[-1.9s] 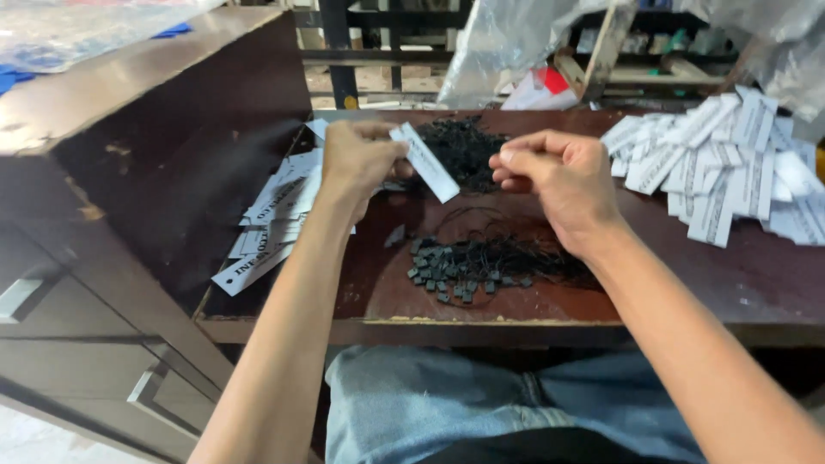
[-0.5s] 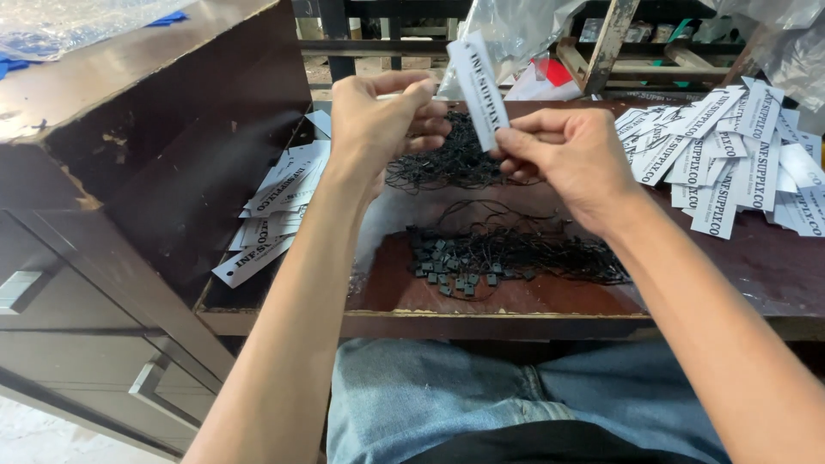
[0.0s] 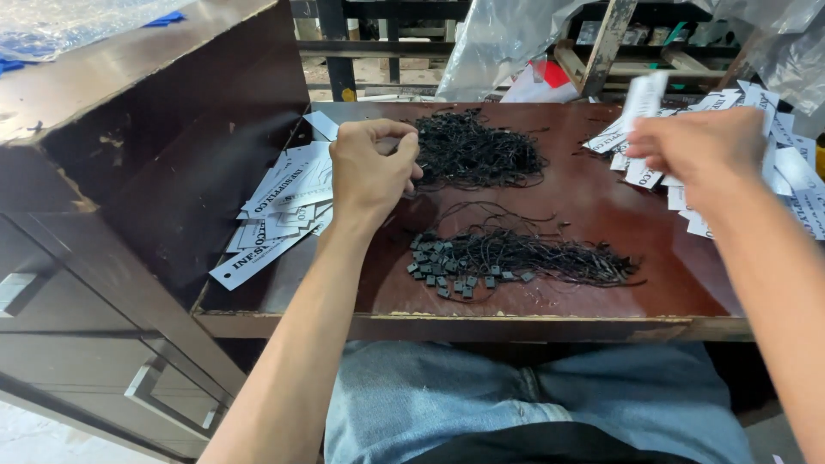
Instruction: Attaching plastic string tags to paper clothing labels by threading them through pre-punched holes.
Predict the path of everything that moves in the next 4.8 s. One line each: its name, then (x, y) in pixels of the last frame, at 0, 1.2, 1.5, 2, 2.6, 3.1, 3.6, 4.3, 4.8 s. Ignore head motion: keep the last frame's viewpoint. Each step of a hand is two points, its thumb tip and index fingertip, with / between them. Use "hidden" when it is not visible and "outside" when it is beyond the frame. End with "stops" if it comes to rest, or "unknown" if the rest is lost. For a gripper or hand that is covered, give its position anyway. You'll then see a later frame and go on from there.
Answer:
black plastic string tag: hidden hidden hidden hidden (486, 137) (486, 138) (465, 140) (524, 142) (534, 144)
left hand: (411, 138)/(422, 142) (352, 141)/(377, 143) (364, 131)/(355, 125) (363, 146)/(369, 141) (478, 131)/(475, 142) (483, 145)/(476, 151) (453, 144)/(460, 153) (309, 150)/(305, 132) (330, 143)/(324, 127)
right hand: (630, 129)/(642, 136) (519, 160)/(526, 164) (523, 156)/(529, 165) (528, 160)/(529, 163) (493, 123)/(489, 132) (486, 136)/(486, 138) (470, 132)/(471, 138) (539, 119)/(539, 127) (559, 122)/(556, 129)

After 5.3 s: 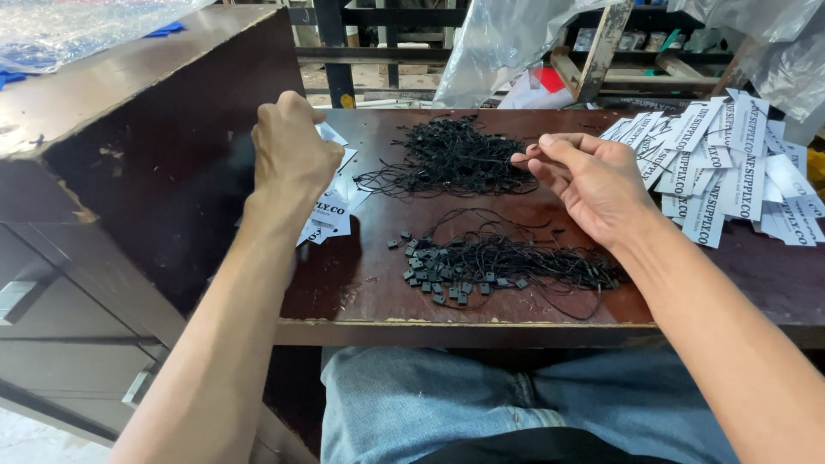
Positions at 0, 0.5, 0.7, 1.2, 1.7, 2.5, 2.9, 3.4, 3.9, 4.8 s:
white printed paper label: hidden hidden hidden hidden (444, 158) (475, 168) (480, 166) (478, 167) (477, 194) (478, 202)
black plastic string tag: (513, 159) (502, 168) (503, 168) (506, 172) (514, 159) (504, 157) (504, 161) (503, 165) (503, 168) (496, 171)
left hand: (319, 146)/(317, 116) (298, 148)/(306, 136) (294, 147)/(303, 143) (364, 135)/(360, 139) (479, 167)/(452, 137) (514, 182)/(497, 137) (523, 182)/(506, 136) (514, 186)/(509, 145) (480, 172)/(486, 160) (476, 183)/(482, 176)
right hand: (540, 138)/(538, 143) (536, 140)/(535, 147) (531, 147)/(534, 139) (536, 142)/(530, 141) (526, 142)/(521, 150) (501, 152)/(493, 164) (508, 150)/(495, 168) (494, 164)/(496, 169) (490, 154)/(491, 165) (487, 159)/(494, 148)

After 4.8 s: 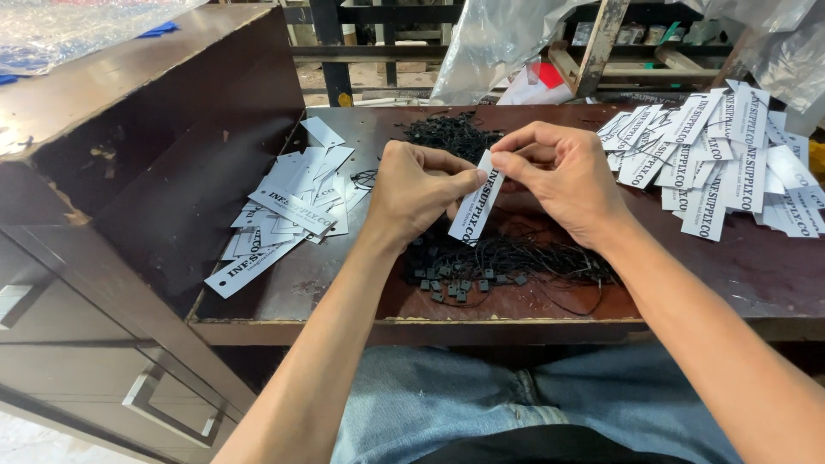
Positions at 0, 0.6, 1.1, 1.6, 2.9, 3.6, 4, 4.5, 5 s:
white printed paper label: (476, 198) (476, 197) (463, 177) (450, 144) (460, 137) (504, 140) (497, 147) (498, 143) (504, 145)
black plastic string tag: (492, 168) (494, 167) (483, 152) (471, 136) (471, 144) (512, 144) (504, 149) (504, 146) (514, 144)
left hand: (473, 180)/(479, 173) (473, 181)/(480, 174) (457, 160)/(459, 157) (438, 140)/(435, 143) (448, 128)/(438, 130) (419, 154)/(417, 151) (391, 138)/(403, 131) (450, 159)/(462, 129) (425, 171)/(429, 147)
right hand: (484, 155)/(490, 144) (491, 150)/(490, 155) (503, 148)/(506, 145) (511, 149)/(520, 132) (478, 172)/(475, 161) (521, 167)/(511, 166) (517, 176)/(510, 175) (513, 175)/(508, 172) (530, 165)/(521, 170)

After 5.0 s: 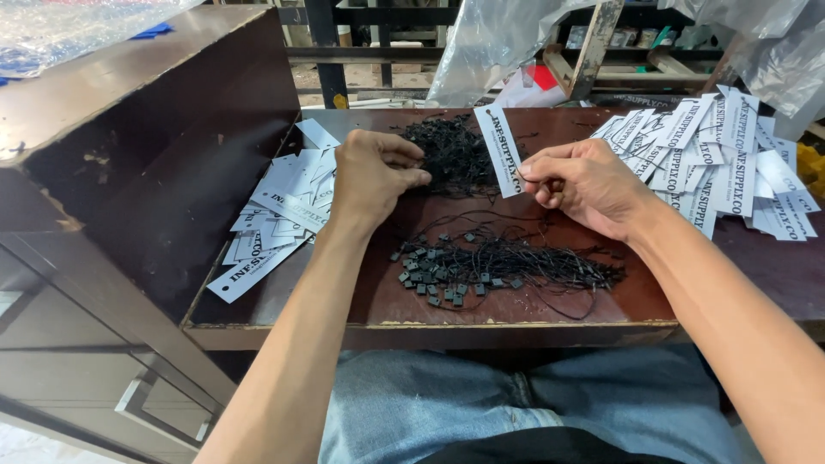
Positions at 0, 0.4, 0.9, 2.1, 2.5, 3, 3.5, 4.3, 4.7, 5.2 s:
white printed paper label: (500, 151) (505, 146) (495, 150) (424, 115) (470, 125) (491, 133) (655, 92) (699, 122) stops
black plastic string tag: (509, 150) (515, 152) (503, 151) (455, 133) (480, 135) (499, 143) hidden hidden hidden hidden
black plastic string tag: hidden hidden hidden hidden hidden hidden hidden hidden (383, 152) (430, 141)
left hand: (421, 175)/(425, 152) (395, 158)/(403, 144) (460, 111)/(457, 122) (398, 100)/(398, 100) (450, 109)/(452, 109) (478, 105)/(474, 111) (417, 118)/(417, 116) (376, 134)/(382, 139) (388, 144)/(393, 152) (444, 136)/(454, 139)
right hand: (525, 171)/(516, 175) (527, 169)/(517, 170) (515, 177)/(509, 176) (513, 179)/(509, 173) (504, 174)/(498, 171) (520, 173)/(518, 174) (643, 127)/(643, 122) (639, 142)/(635, 133) (505, 188)/(502, 178) (492, 173)/(496, 177)

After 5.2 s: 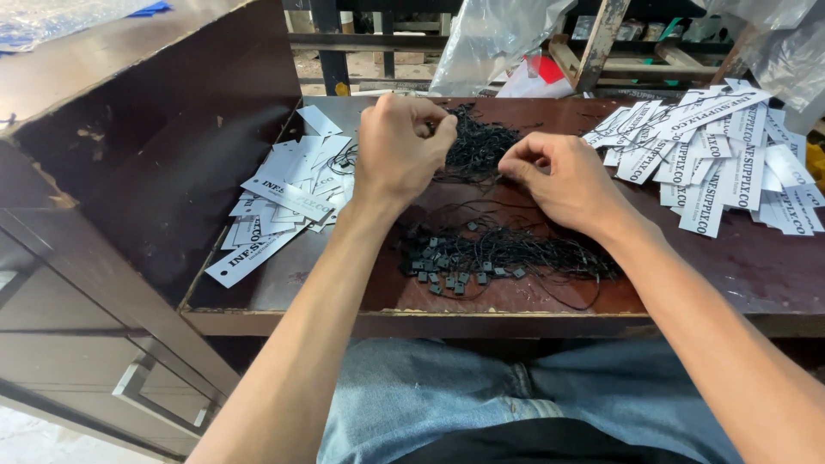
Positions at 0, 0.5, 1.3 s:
black plastic string tag: (434, 128) (483, 141) (486, 137)
left hand: (449, 122)/(458, 126) (483, 160)/(487, 130) (427, 148)/(439, 145)
right hand: (497, 162)/(500, 166) (476, 129)/(484, 134) (528, 125)/(529, 122)

